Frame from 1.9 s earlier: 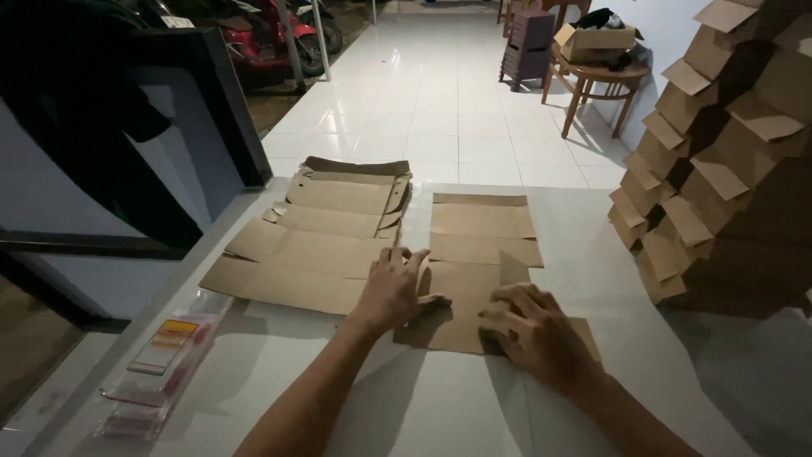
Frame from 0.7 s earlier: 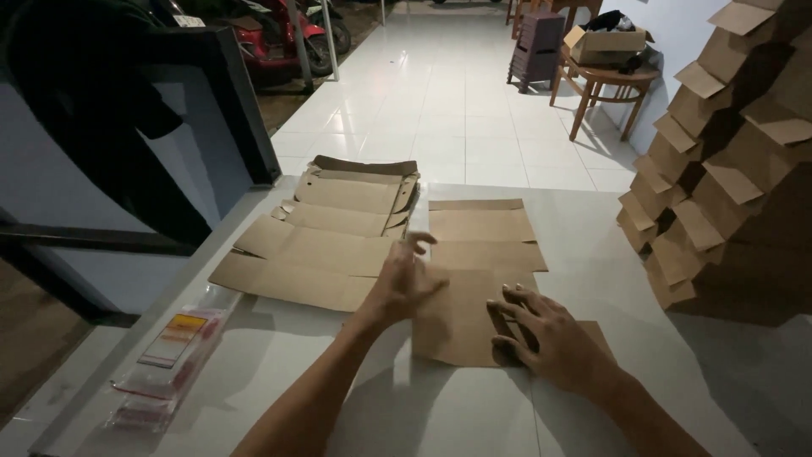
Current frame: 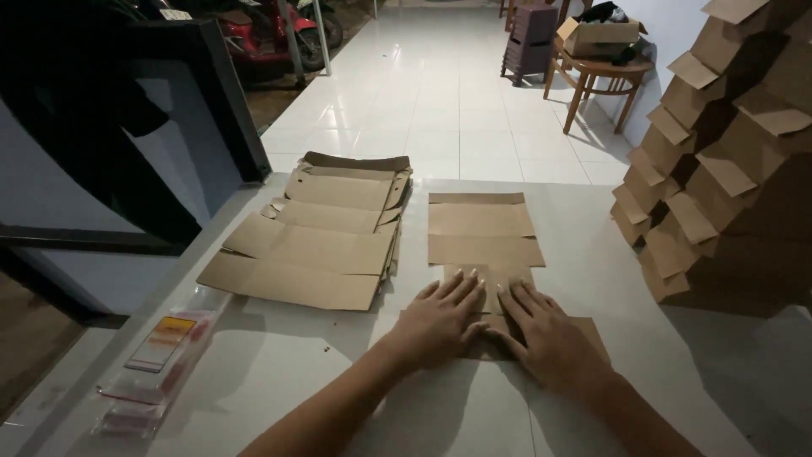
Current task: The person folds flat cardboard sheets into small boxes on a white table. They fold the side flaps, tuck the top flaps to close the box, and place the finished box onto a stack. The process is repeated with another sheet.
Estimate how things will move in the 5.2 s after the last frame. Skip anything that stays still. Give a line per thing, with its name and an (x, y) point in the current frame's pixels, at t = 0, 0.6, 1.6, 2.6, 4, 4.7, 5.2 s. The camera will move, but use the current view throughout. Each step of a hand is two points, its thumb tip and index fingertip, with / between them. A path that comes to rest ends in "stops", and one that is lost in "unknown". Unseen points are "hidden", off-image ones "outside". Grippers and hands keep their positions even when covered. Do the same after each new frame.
flat brown cardboard box blank: (486, 275) (495, 282) (490, 274) (487, 265) (488, 250) stops
left hand: (489, 326)/(485, 284) (510, 346)/(484, 315) (536, 375)/(529, 314) (469, 323)/(483, 312) (431, 288)/(456, 248) (479, 314)/(494, 288) (456, 290)/(456, 268)
right hand: (491, 335)/(500, 288) (517, 334)/(520, 332) (526, 319)/(525, 288) (519, 328)/(516, 314) (519, 297)/(512, 255) (502, 306)/(495, 289) (530, 313)/(532, 282)

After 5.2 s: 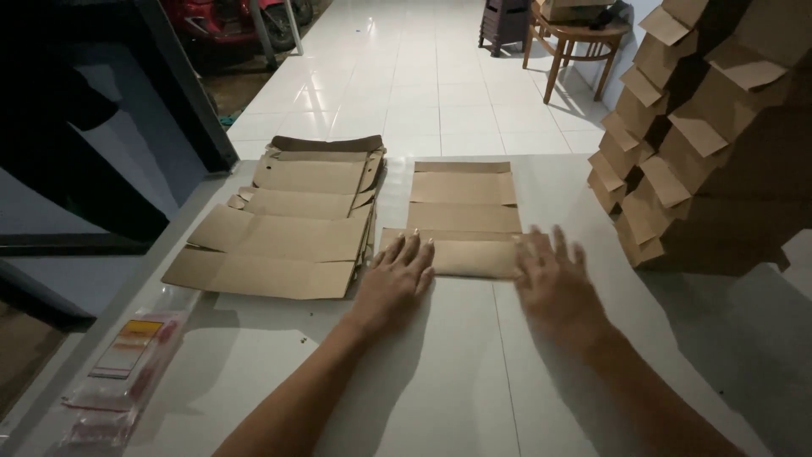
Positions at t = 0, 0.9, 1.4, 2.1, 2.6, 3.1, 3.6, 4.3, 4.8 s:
flat brown cardboard box blank: (464, 225) (464, 223) (477, 213) (477, 214) (475, 214) (478, 222) (473, 223) stops
left hand: (433, 268)/(434, 246) (422, 265)/(431, 249) (419, 274)/(424, 252) (424, 259)/(427, 232) (456, 297)/(470, 270) (456, 295)/(461, 293) (457, 292)/(474, 273) (469, 306)/(486, 276) (465, 295)/(426, 242)
right hand: (510, 287)/(511, 255) (537, 278)/(533, 246) (560, 275)/(542, 261) (544, 274)/(570, 227) (498, 290)/(490, 260) (509, 294)/(496, 281) (494, 291)/(485, 263) (497, 301)/(488, 274) (492, 294)/(488, 259)

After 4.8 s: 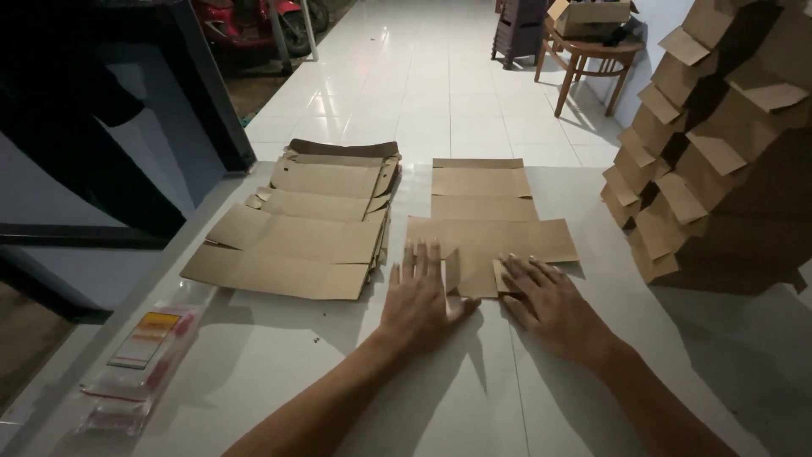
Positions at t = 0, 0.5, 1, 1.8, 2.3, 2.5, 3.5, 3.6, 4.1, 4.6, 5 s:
flat brown cardboard box blank: (486, 231) (492, 230) (485, 234) (491, 287) (498, 298) (503, 303) (493, 300) (493, 299) (492, 301) (491, 331) (490, 332)
left hand: (478, 299)/(440, 245) (467, 291)/(471, 255) (460, 279)/(440, 269) (466, 293)/(459, 279) (465, 300)/(453, 250) (467, 305)/(465, 257) (489, 304)/(471, 271) (487, 306)/(469, 279) (485, 311)/(489, 283) (461, 287)/(454, 274) (459, 286)/(450, 252)
right hand: (504, 299)/(501, 264) (531, 289)/(536, 266) (534, 293)/(527, 271) (519, 296)/(521, 294) (551, 273)/(557, 255) (546, 273)/(549, 255) (495, 294)/(508, 275) (497, 296)/(508, 280) (495, 297)/(497, 279) (513, 289)/(521, 276) (519, 283)/(527, 254)

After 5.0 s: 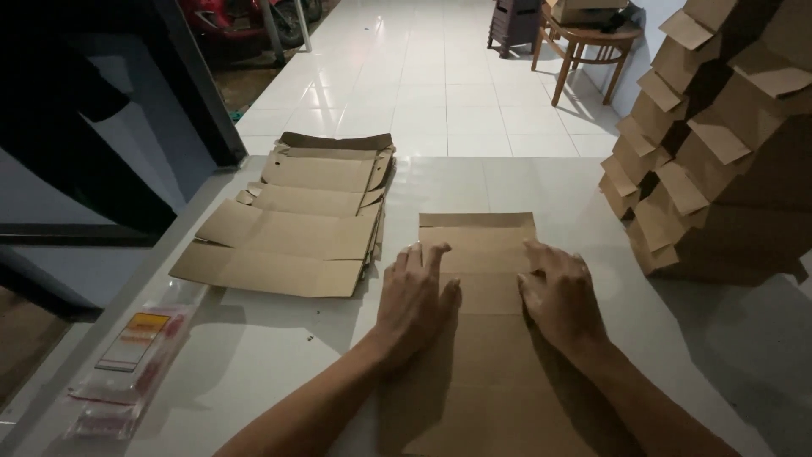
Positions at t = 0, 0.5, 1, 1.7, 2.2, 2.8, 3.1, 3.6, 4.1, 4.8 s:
flat brown cardboard box blank: (487, 328) (484, 326) (487, 328) (485, 348) (486, 352) (484, 349) (480, 347) (475, 353) (484, 356) (487, 360)
left hand: (456, 281)/(446, 247) (466, 282)/(457, 248) (475, 293)/(472, 284) (454, 273)/(451, 259) (456, 274)/(449, 242) (471, 289)/(478, 266) (467, 275)/(458, 242) (460, 287)/(459, 237) (462, 284)/(454, 265) (455, 288)/(453, 278)
right hand: (517, 278)/(524, 248) (497, 281)/(505, 252) (499, 292)/(495, 279) (507, 280)/(512, 275) (509, 271)/(517, 236) (503, 282)/(492, 272) (491, 274)/(510, 244) (491, 287)/(504, 244) (492, 288)/(499, 272) (533, 262)/(538, 250)

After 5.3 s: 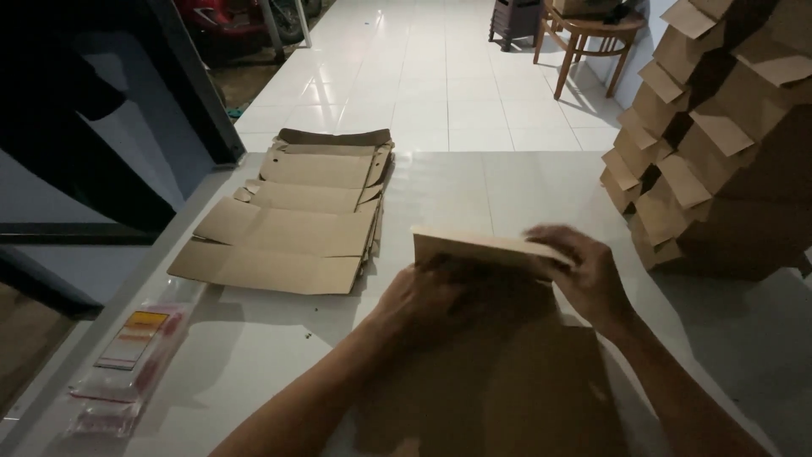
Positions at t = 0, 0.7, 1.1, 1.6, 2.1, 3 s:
flat brown cardboard box blank: (488, 343) (491, 364) (477, 332) (479, 322) stops
left hand: (474, 305)/(459, 296) (495, 318)/(509, 291) (466, 293)/(475, 262) (474, 286)/(467, 252) (482, 287)/(445, 247) (443, 254)/(422, 237)
right hand: (527, 254)/(526, 232) (522, 341)/(504, 311) (489, 306)/(485, 270) (485, 289)/(488, 256) (488, 289)/(514, 255) (516, 291)/(529, 252)

